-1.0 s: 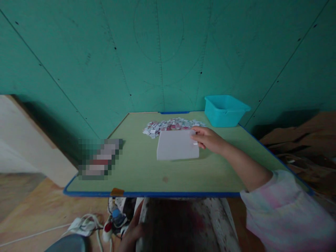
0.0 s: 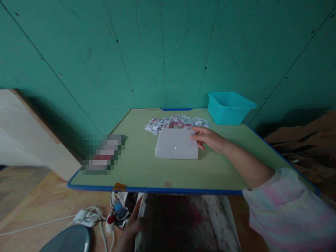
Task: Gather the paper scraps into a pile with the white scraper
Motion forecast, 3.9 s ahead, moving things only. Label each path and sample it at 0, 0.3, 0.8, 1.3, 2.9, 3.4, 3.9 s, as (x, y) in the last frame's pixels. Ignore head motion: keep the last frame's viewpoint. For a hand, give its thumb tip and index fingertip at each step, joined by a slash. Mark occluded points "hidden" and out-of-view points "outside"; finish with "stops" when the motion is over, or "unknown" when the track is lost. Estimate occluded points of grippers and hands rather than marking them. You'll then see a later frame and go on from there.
white plastic scraper: (176, 143) (180, 139) (183, 130) (181, 136) (167, 169) (167, 166) (169, 149)
left hand: (148, 219)/(143, 192) (148, 220)/(143, 193) (148, 221)/(146, 195) (147, 220)/(145, 193) (141, 211)/(138, 197) (142, 218)/(140, 190) (144, 215)/(140, 190)
right hand: (190, 137)/(190, 138) (192, 135)/(193, 135) (195, 129)/(195, 129) (193, 133)/(192, 133) (181, 159)/(181, 159) (180, 158)/(180, 158) (181, 149)/(182, 148)

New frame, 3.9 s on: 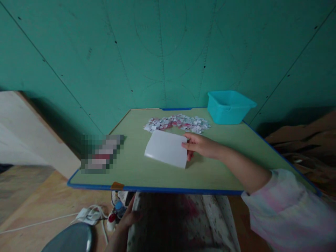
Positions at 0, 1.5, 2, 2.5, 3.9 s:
white plastic scraper: (167, 148) (185, 121) (179, 129) (178, 126) (186, 127)
pile of paper scraps: (176, 122) (172, 127) (174, 129) (173, 133) (172, 132)
left hand: (142, 215)/(139, 189) (146, 219)/(141, 189) (148, 217)/(144, 189) (147, 219)/(143, 191) (150, 220)/(145, 189)
right hand: (179, 149)/(180, 148) (197, 119)/(195, 119) (193, 124)/(190, 124) (192, 124)/(190, 124) (199, 122)/(199, 124)

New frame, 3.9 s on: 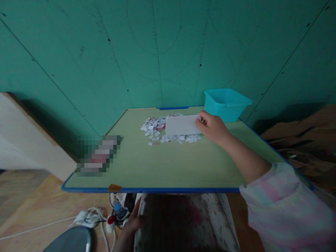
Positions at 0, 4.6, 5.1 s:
white plastic scraper: (183, 125) (163, 135) (172, 133)
pile of paper scraps: (169, 131) (168, 124) (166, 124)
left hand: (150, 220)/(144, 189) (142, 217)/(139, 185) unknown
right hand: (196, 120)/(196, 123) (176, 134)/(174, 133) (183, 130)/(184, 133)

